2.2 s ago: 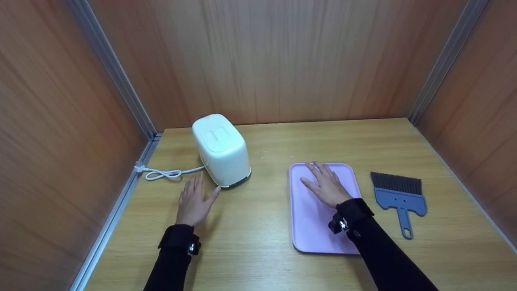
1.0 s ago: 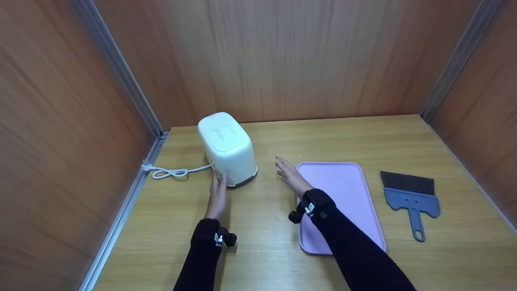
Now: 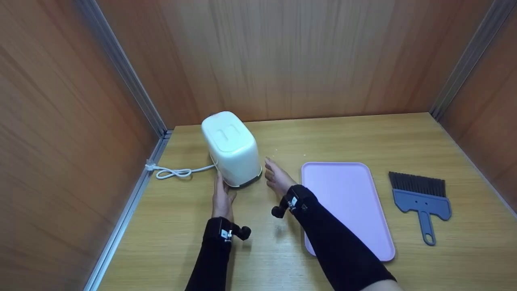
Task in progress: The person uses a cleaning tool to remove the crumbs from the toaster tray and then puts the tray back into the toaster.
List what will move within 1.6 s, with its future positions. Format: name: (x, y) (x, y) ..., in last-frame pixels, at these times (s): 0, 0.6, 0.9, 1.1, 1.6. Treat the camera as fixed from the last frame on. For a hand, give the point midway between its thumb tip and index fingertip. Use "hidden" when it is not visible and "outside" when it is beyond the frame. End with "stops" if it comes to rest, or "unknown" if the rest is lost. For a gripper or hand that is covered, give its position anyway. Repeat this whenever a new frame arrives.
left hand: (216, 172) (217, 162) stops

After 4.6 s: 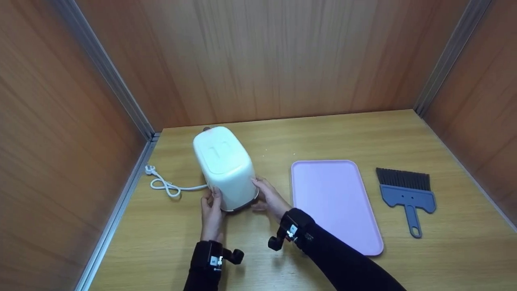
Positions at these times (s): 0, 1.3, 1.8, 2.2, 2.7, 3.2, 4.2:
white toaster with cord: (225, 168) (236, 179) stops
left hand: (211, 189) (215, 200) (219, 194) (220, 192) (221, 191) (221, 192) (217, 193)
right hand: (249, 178) (259, 189) (262, 189) (267, 202) (249, 214) stops

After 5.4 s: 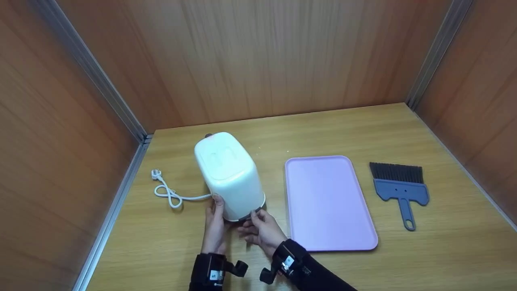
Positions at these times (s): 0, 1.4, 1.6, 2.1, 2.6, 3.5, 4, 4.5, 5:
metal crumb tray: (246, 217) (248, 217) (248, 217) (249, 217) (251, 218) (255, 222) (255, 223) (258, 224) (260, 224)
right hand: (245, 213) (246, 217) (245, 218) (248, 220) (250, 223) (256, 232) (257, 234) (261, 236) (265, 240)

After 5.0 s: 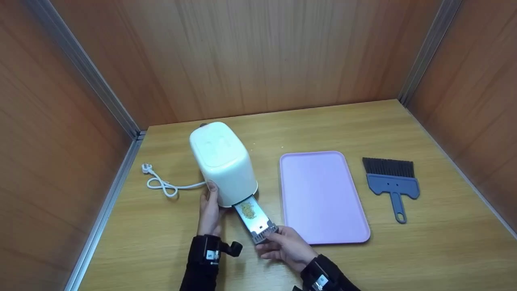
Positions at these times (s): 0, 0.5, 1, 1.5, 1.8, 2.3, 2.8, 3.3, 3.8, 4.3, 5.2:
metal crumb tray: (254, 217) (256, 218) (262, 223) (275, 218) (284, 209) (292, 200) (295, 197) (295, 195) (298, 188) (295, 180) (289, 181)
left hand: (206, 183) (206, 182) (206, 182) (206, 183) (207, 185) (202, 188) (198, 194) (211, 205) (257, 211) (284, 201) (285, 201)
right hand: (258, 233) (265, 238) (273, 245) (285, 239) (293, 231) (300, 221) (303, 219) (301, 216) (302, 210) (294, 203) (285, 204)

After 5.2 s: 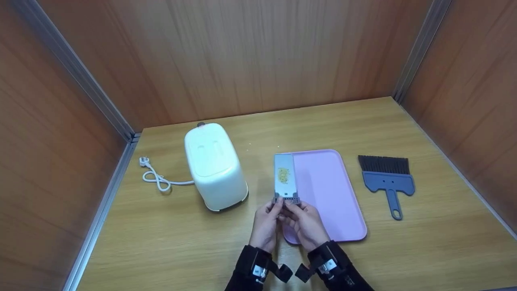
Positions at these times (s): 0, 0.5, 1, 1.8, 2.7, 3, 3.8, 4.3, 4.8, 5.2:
metal crumb tray: (284, 178) (284, 179) (282, 178) (280, 188) stops
left hand: (281, 198) (276, 198) (266, 191) (255, 194) stops
right hand: (281, 201) (282, 204) (299, 203) (331, 201) (354, 198) (365, 190) (387, 197) (390, 207) (393, 205) (394, 199)

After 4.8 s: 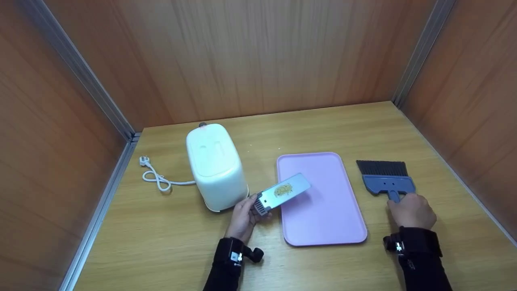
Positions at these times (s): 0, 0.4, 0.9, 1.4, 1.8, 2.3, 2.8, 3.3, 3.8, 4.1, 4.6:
metal crumb tray: (283, 192) (282, 192) (282, 192) (282, 192) (282, 192) (284, 193) (285, 195) (287, 198) (284, 206) (281, 209) (276, 213)
blue hand brush: (388, 183) (388, 179) (389, 171) (386, 166) (386, 168) (390, 162) (367, 166) (349, 175) (311, 178) (302, 179) (300, 183)
right hand: (392, 208) (394, 203) (407, 180) (408, 163) (415, 160) (431, 154) (406, 157) (383, 166) (339, 166) (328, 166) (323, 167)

